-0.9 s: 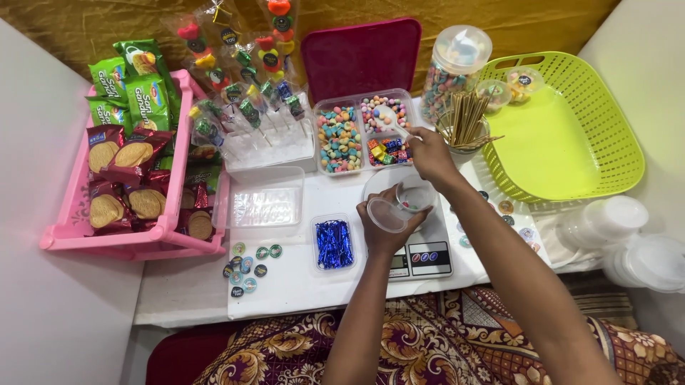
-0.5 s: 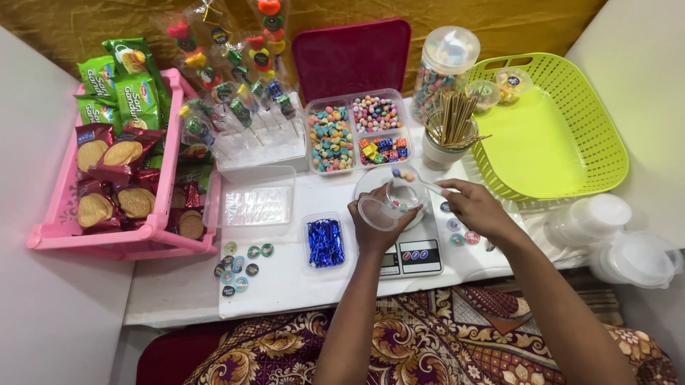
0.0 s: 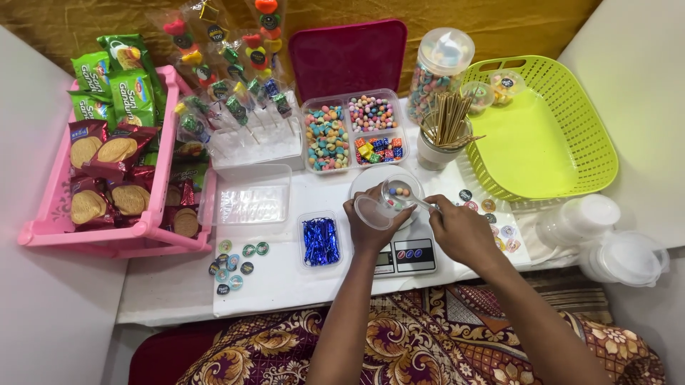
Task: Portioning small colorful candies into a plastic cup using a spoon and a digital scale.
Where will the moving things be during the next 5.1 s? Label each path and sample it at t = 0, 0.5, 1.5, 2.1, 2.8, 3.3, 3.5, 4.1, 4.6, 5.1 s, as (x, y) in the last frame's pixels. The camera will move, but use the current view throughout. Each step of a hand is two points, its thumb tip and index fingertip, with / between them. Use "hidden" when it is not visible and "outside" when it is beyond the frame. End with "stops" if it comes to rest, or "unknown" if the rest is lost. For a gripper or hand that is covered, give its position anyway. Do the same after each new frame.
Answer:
small clear plastic spoon: (411, 198) (403, 203) (410, 203) (414, 203) (361, 117) (381, 117) (377, 115) (379, 116) (372, 128) (408, 185)
right hand: (435, 215)/(430, 206) (426, 220)/(423, 212) (434, 209)/(434, 204) (432, 205)/(434, 201) (380, 136)/(372, 123) (393, 141)/(391, 130) (388, 136)/(387, 126) (395, 128)/(390, 131) (398, 147)/(389, 151) (442, 196)/(432, 197)

